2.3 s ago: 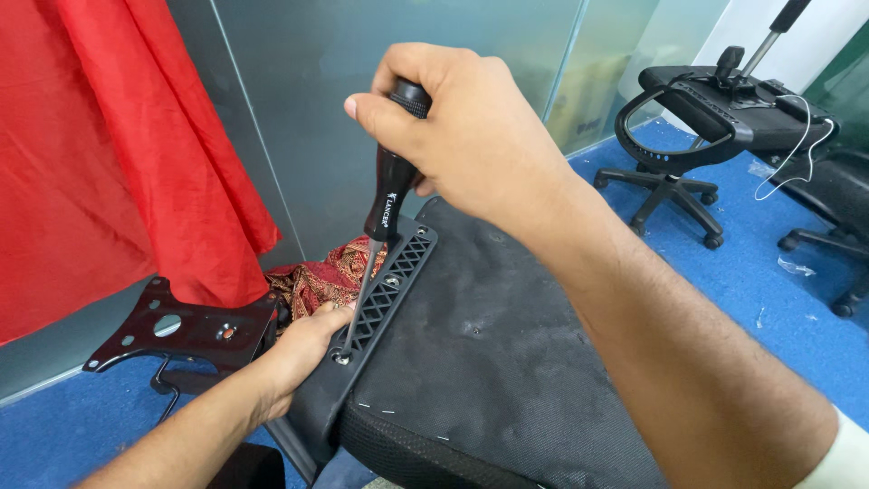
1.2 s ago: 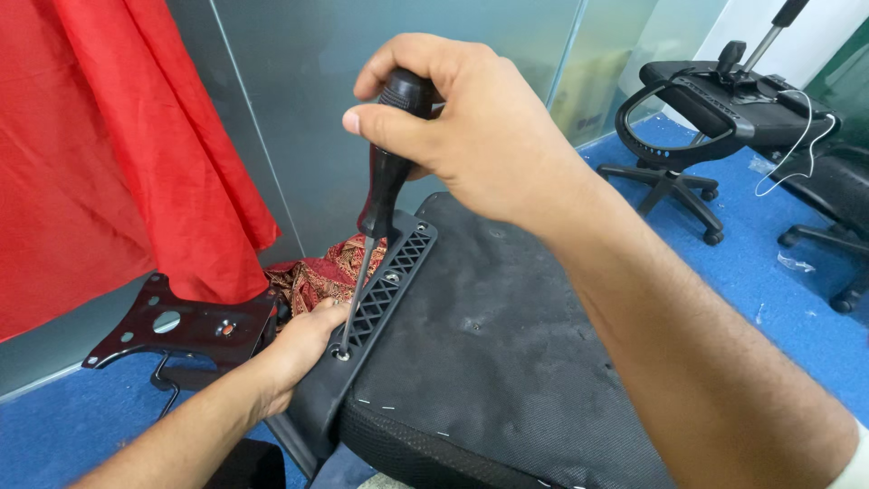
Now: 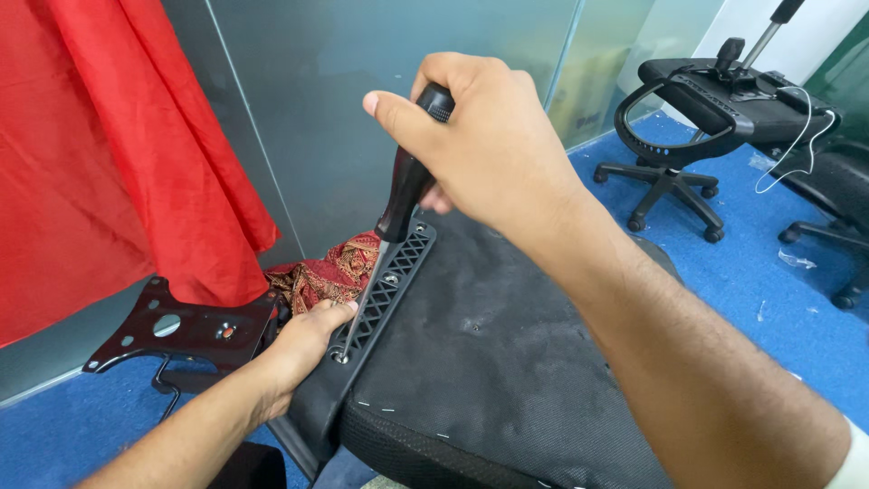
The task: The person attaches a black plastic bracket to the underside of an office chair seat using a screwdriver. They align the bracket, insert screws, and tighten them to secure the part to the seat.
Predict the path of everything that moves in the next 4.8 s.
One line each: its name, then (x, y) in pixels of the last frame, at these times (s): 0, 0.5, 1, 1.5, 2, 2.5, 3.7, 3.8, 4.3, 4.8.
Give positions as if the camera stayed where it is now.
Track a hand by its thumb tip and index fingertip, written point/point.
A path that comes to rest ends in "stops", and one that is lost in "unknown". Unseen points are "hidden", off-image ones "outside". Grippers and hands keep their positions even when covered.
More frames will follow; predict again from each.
black-handled screwdriver: (396, 217) (389, 215) (375, 212) (373, 208) (381, 208) (386, 213) (377, 204) stops
left hand: (352, 305)/(359, 318) (351, 305)/(365, 321) (353, 306)/(351, 311) (350, 307)/(358, 313) (350, 304)/(361, 314) (353, 310)/(364, 317) (398, 270)/(370, 270) stops
right hand: (389, 107)/(420, 130) (369, 109)/(394, 118) (357, 118)/(362, 95) (373, 112)/(356, 44) (416, 96)/(375, 27) (400, 87)/(381, 89) (387, 106)/(380, 58) (367, 114)/(382, 75) (378, 104)/(368, 60) (390, 99)/(377, 70)

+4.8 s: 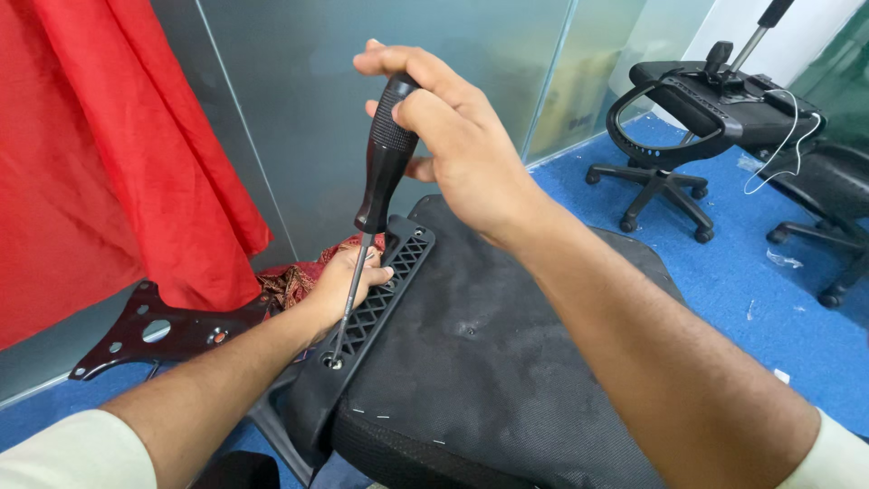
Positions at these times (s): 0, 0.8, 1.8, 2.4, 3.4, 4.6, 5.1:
black-handled screwdriver: (372, 213) (382, 215) (378, 215) (381, 212) (389, 219) (378, 216) (381, 218)
right hand: (384, 104)/(370, 75) (359, 118)/(382, 97) (375, 97)/(373, 89) (369, 105)/(373, 87) (381, 106)/(401, 113) (400, 96)/(381, 102) (434, 95)/(390, 83)

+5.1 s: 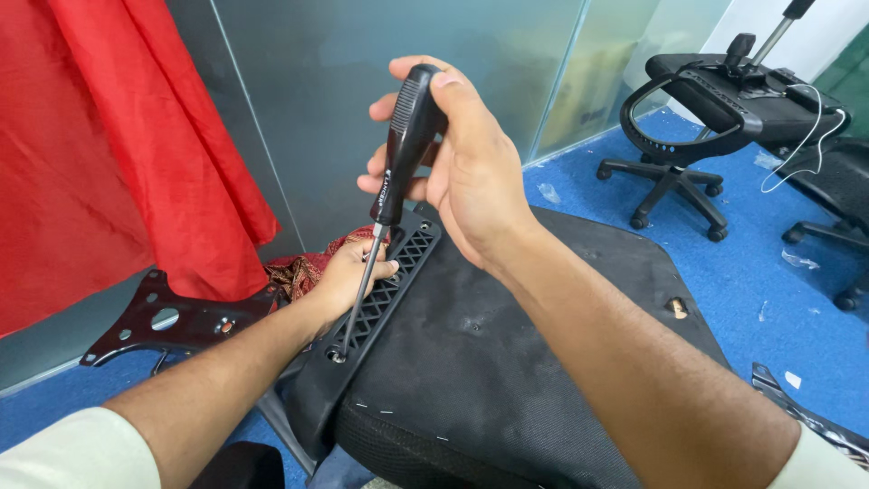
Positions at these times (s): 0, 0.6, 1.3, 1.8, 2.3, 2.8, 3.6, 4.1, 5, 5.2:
black-handled screwdriver: (388, 205) (371, 205) (449, 226) (347, 321) (454, 219) (505, 268) (430, 236) (423, 209) (515, 259) (516, 260)
black plastic lattice armrest bracket: (368, 310) (368, 312) (365, 308) (326, 374) (363, 307) (363, 313) (344, 323) stops
silver screw: (368, 253) (371, 253) (365, 249) (361, 252) (358, 252) (361, 257) (379, 230) (391, 212) (448, 201) (448, 201)
left hand: (396, 266)/(372, 269) (395, 267)/(368, 268) (391, 264)/(366, 265) (386, 265)/(362, 264) (387, 263)/(359, 270) (388, 265)/(361, 274) (367, 220)/(372, 239) (389, 200)/(399, 207) (392, 197)/(393, 180) (438, 197)/(437, 189)
right hand: (446, 77)/(400, 64) (408, 78)/(380, 53) (366, 132)/(372, 121) (347, 346)/(332, 340) (497, 54)/(474, 99) (437, 246)/(434, 233) (422, 254)/(427, 244) (400, 224)/(410, 198) (463, 224)/(464, 203) (466, 224)/(465, 194)

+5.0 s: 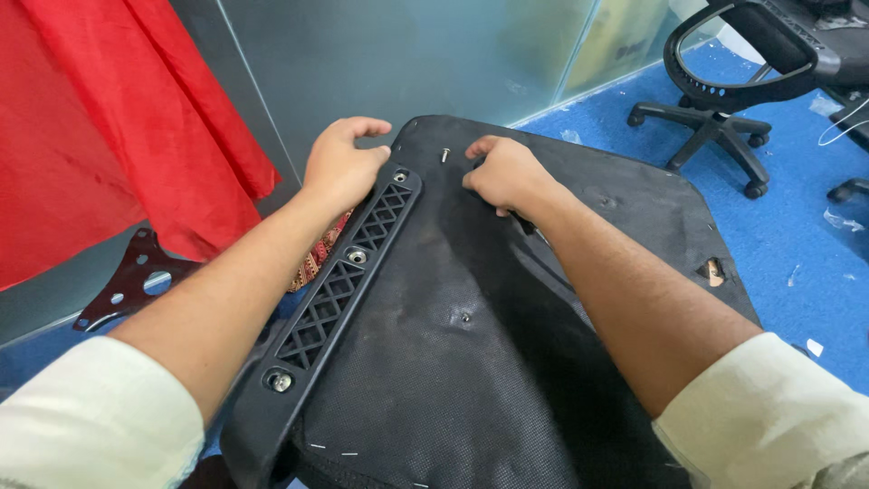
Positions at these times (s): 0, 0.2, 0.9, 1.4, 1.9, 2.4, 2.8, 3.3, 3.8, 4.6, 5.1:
black-handled screwdriver: (527, 224) (528, 226) (527, 220) (522, 226) (501, 225) (506, 234) (508, 239) (509, 241) (503, 244) (486, 210) (477, 220)
black plastic lattice armrest bracket: (333, 295) (340, 296) (340, 296) (337, 294) (336, 299) (332, 307) (333, 316) (329, 321) (322, 328) (331, 323) (330, 315)
silver screw: (444, 155) (444, 155) (453, 148) (433, 178) (421, 173) (424, 182) (424, 183) (425, 184) (422, 182) (392, 176) (389, 179)
left hand: (384, 152)/(386, 130) (440, 151)/(439, 141) (446, 152)/(441, 145) (378, 161)/(369, 155) (379, 183)/(386, 206) (386, 158)/(401, 194) (380, 161)/(401, 199) (375, 164)/(394, 199) (366, 168)/(386, 196) (374, 169)/(391, 204) (375, 169)/(395, 204)
right hand: (468, 183)/(470, 158) (471, 183)/(472, 147) (460, 146)/(457, 152) (434, 169)/(436, 174) (421, 180)/(421, 174) (433, 185)/(427, 188) (432, 186)/(425, 188) (428, 188)/(422, 186) (416, 190)/(414, 186) (393, 167)/(399, 172) (389, 178)/(406, 170)

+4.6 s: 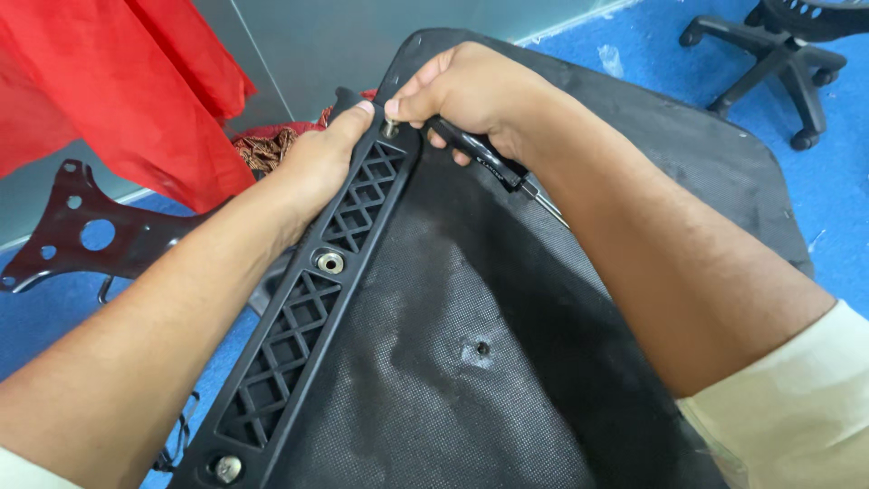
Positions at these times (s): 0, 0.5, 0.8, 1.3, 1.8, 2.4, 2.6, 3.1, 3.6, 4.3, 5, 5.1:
black-handled screwdriver: (516, 181) (499, 189) (503, 196) (524, 210) (526, 90) outside outside outside outside outside outside outside
black plastic lattice armrest bracket: (306, 308) (304, 299) (303, 288) (290, 281) (293, 270) (303, 269) stops
silver screw: (390, 125) (386, 125) (389, 127) (380, 131) (379, 129) (384, 128) (385, 132) (377, 142) (378, 141) (379, 144) stops
left hand: (364, 108)/(386, 157) (366, 108)/(391, 157) (381, 124)/(396, 158) (378, 131)/(389, 165) (374, 126)/(387, 167) (380, 127)/(389, 167) (378, 129)/(388, 168) stops
right hand: (392, 110)/(399, 116) (385, 121)/(410, 111) (395, 86)/(410, 112) (512, 62)/(498, 98) outside outside outside outside outside outside outside outside

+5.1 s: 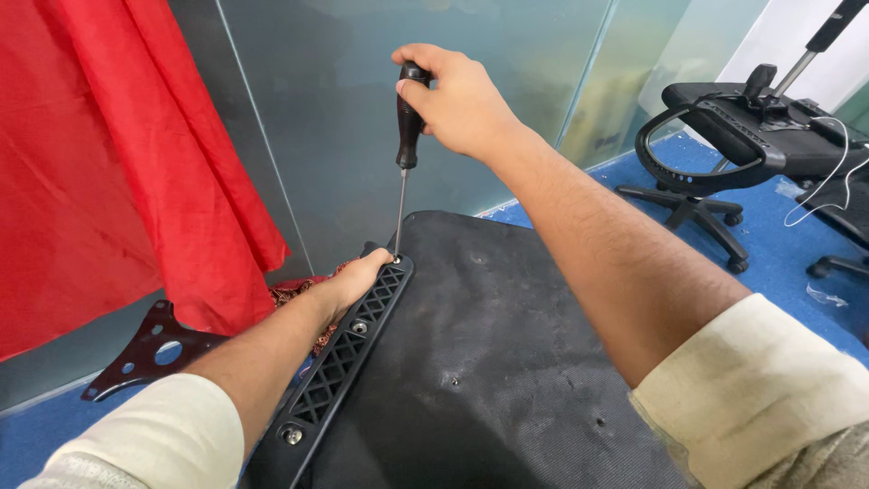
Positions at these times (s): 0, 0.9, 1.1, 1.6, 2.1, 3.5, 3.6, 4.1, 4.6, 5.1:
black-handled screwdriver: (406, 160) (417, 163) (420, 161) (420, 162) (419, 163) (407, 141) (407, 142) (416, 146) (421, 149) (420, 153)
right hand: (401, 86)/(396, 61) (403, 93)/(430, 87) (426, 79)/(421, 54) (420, 75)/(425, 69) (409, 93)/(424, 86) (390, 79)/(410, 38) (380, 68)/(405, 28) (412, 79)/(421, 39) (411, 73)/(432, 54) (406, 72)/(428, 50)

